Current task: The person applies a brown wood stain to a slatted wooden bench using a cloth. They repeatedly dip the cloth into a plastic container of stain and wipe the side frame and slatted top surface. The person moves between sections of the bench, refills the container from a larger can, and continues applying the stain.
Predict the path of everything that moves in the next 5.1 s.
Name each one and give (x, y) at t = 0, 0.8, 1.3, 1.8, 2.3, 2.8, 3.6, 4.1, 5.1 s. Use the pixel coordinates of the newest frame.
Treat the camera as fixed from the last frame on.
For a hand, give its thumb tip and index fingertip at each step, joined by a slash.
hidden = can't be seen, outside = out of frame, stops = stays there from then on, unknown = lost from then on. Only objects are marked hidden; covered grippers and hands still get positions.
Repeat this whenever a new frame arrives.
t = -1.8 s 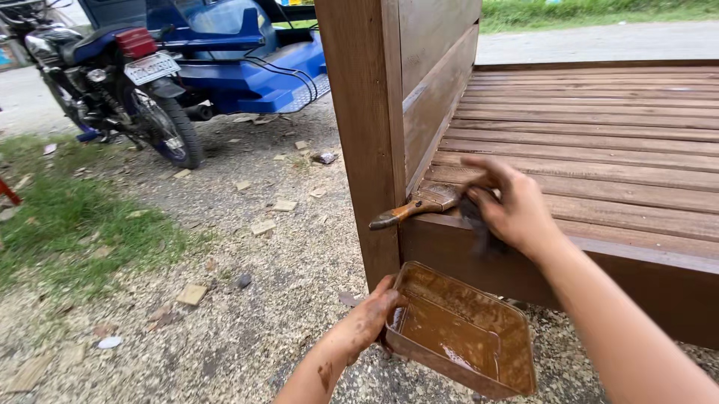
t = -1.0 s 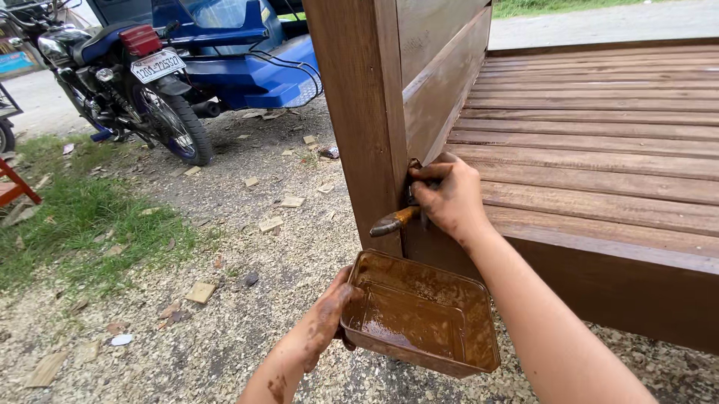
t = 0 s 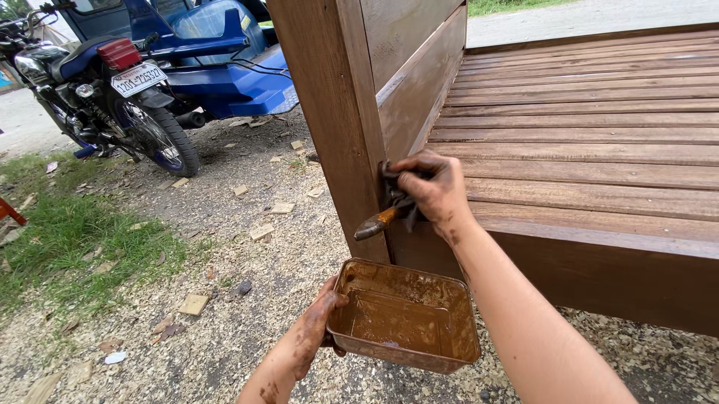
plastic container of brown stain: (402, 315) (395, 336) (391, 344) (405, 341) (404, 321) (400, 315) (404, 324) (424, 324) (382, 322)
dark staining cloth: (399, 193) (411, 267) (490, 262) (485, 297) (396, 205) (421, 188) (578, 220) (518, 214) (404, 202)
paintbrush with orange and black handle: (379, 222) (379, 222) (450, 214) (529, 197) stops
left hand: (334, 282)/(346, 290) (324, 303)/(323, 294) (319, 310)/(322, 301) (334, 309)/(330, 299) (332, 295)/(333, 287) (330, 296)/(325, 284) (332, 294)/(351, 305) (355, 299)/(346, 291) (307, 297)/(334, 300)
right hand: (398, 174)/(394, 162) (418, 272)/(391, 253) (475, 270)/(453, 193) (482, 283)/(476, 232) (412, 221)/(397, 191) (432, 192)/(407, 178) (630, 266)/(583, 230) (507, 254)/(476, 220) (403, 237)/(389, 219)

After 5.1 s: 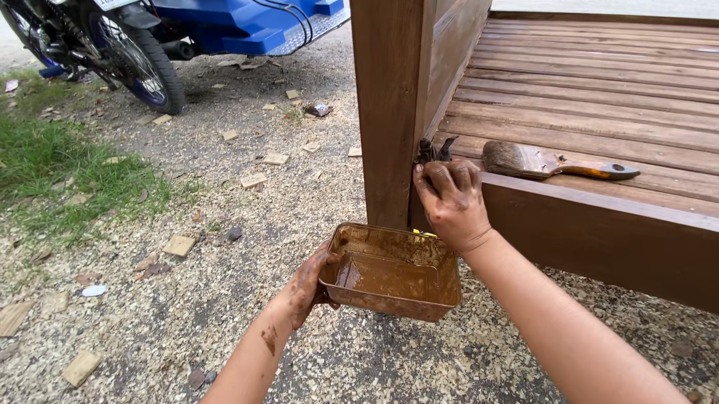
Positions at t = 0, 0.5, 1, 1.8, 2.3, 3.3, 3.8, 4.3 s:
plastic container of brown stain: (391, 272) (382, 272) (368, 272) (336, 285) (329, 289) (323, 284) (317, 286) (316, 279)
dark staining cloth: (433, 154) (436, 163) (429, 192) (419, 264) (413, 251) (401, 236) (382, 228) (379, 105)
left hand: (321, 240)/(343, 248) (319, 254)/(319, 248) (307, 248)/(315, 248) (283, 269)/(291, 263) (276, 276)/(288, 270) (267, 267)/(280, 273) (263, 275)/(276, 270) (261, 268)/(272, 263)
right hand: (426, 190)/(415, 170) (426, 192)/(419, 181) (424, 215)/(414, 207) (435, 240)/(437, 235) (403, 263)/(415, 240) (410, 268)/(392, 249) (397, 257)/(380, 241) (391, 133)/(372, 104)

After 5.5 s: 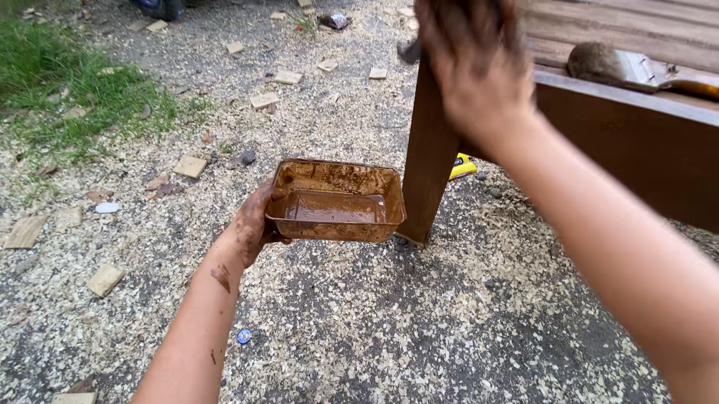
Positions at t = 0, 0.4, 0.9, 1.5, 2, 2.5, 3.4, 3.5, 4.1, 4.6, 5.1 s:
plastic container of brown stain: (336, 201) (361, 220) (439, 223) (546, 255) (651, 255) (641, 263) (574, 253) (572, 252) (574, 238) (538, 247) (603, 259)
dark staining cloth: (433, 39) (424, 164) (489, 110) (685, 154) outside outside (641, 155) (617, 152) outside (547, 103) outside
left hand: (278, 187)/(291, 192) (295, 198)/(302, 191) (373, 183)/(373, 176) (487, 207)/(481, 195) (603, 195)/(578, 176) (596, 180)/(581, 196) (530, 181)/(525, 193) (528, 183)/(524, 194) (528, 165)/(519, 183) (502, 177)/(497, 194) (555, 176)/(548, 196)
right hand: (430, 79)/(413, 34) (450, 186)/(416, 166) (506, 109)/(530, 45) outside/(718, 99) outside outside (636, 170)/(697, 90) (614, 163)/(663, 86) outside (587, 116)/(583, 85) outside

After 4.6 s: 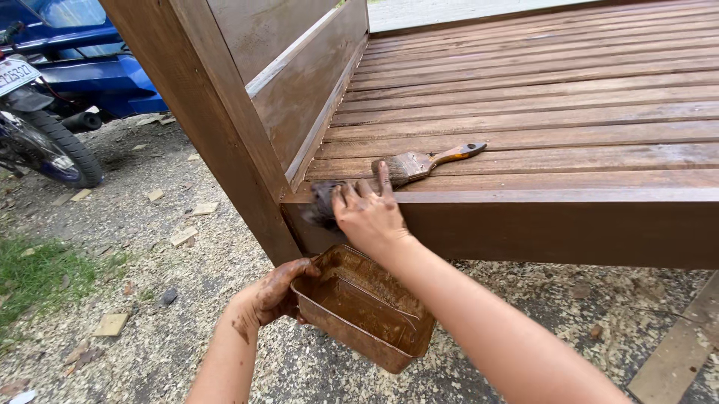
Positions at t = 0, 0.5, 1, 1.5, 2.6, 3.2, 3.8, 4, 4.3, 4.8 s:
plastic container of brown stain: (364, 309) (404, 303) (401, 304) (387, 306) (425, 322) (419, 323) (414, 316) (415, 311) (404, 302) (380, 302)
dark staining cloth: (322, 205) (590, 203) (558, 208) (356, 207) (497, 223) (629, 246) (544, 245) (640, 244) (671, 199) (465, 248)
left hand: (314, 265)/(326, 275) (344, 254)/(353, 267) (343, 256)/(352, 266) (333, 260)/(345, 270) (368, 261)/(377, 281) (368, 270)/(372, 281) (362, 266)/(368, 277) (363, 263)/(369, 272) (349, 256)/(358, 263) (325, 260)/(333, 268)
right hand: (352, 206)/(343, 187) (628, 225)/(603, 193) (568, 231)/(581, 182) (379, 209)/(368, 192) (500, 265)/(514, 199) (591, 271)/(618, 218) (540, 249)/(536, 224) (633, 251)/(634, 221) (671, 215)/(701, 183) (478, 268)/(461, 258)

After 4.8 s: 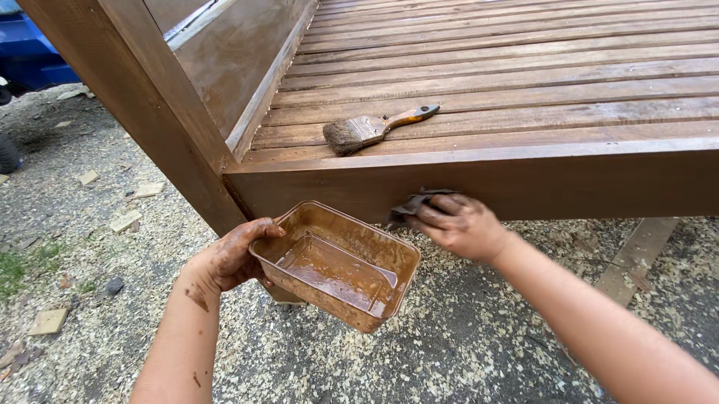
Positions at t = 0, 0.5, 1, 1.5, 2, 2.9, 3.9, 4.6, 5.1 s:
plastic container of brown stain: (335, 265) (305, 276) (223, 284) (278, 278) (331, 271) (384, 269) (375, 268) (228, 276) (263, 272)
dark staining cloth: (416, 206) (453, 212) (300, 219) (416, 215) (549, 214) (457, 159) (543, 146) (235, 165) (306, 163)
left hand: (276, 227)/(285, 235) (244, 238)/(254, 248) (154, 263)/(165, 273) (216, 247)/(224, 257) (273, 228)/(280, 240) (326, 219)/(337, 227) (319, 219)/(339, 213) (146, 248)/(173, 257) (173, 246)/(208, 232)
right hand: (428, 225)/(412, 216) (463, 235)/(447, 232) (314, 260)/(302, 238) (434, 232)/(421, 231) (567, 233)/(547, 229) (464, 181)/(462, 152) (557, 160)/(559, 139) (250, 177)/(256, 168) (333, 180)/(306, 148)

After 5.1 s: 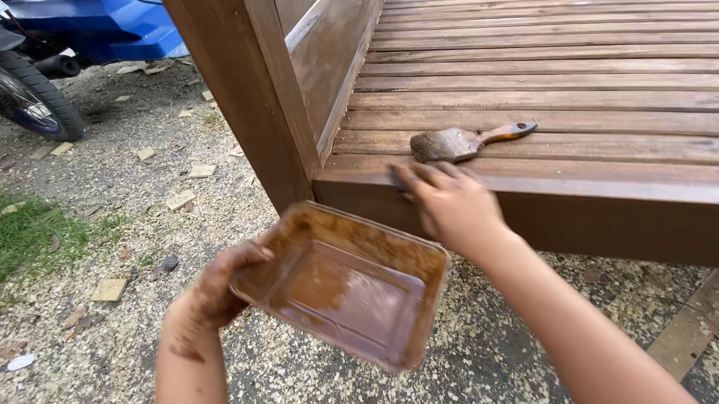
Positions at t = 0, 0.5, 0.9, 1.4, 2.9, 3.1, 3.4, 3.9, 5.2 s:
plastic container of brown stain: (342, 285) (396, 253) (456, 255) outside (609, 134) (601, 123) (616, 94) (572, 75) outside
dark staining cloth: (399, 180) (550, 202) (685, 223) outside outside outside (681, 146) (656, 106) (664, 23)
left hand: (262, 252)/(288, 237) (328, 274)/(295, 245) (426, 331)/(347, 278) outside/(567, 166) (578, 115)/(523, 112) (574, 104)/(518, 102) (599, 69)/(533, 74) (578, 53)/(513, 65) outside/(577, 14)
right hand: (424, 200)/(401, 164) (479, 232)/(462, 193) outside/(710, 202) outside outside (659, 168)/(662, 155) outside/(713, 171) (696, 133)/(661, 116) (679, 24)/(661, 24)

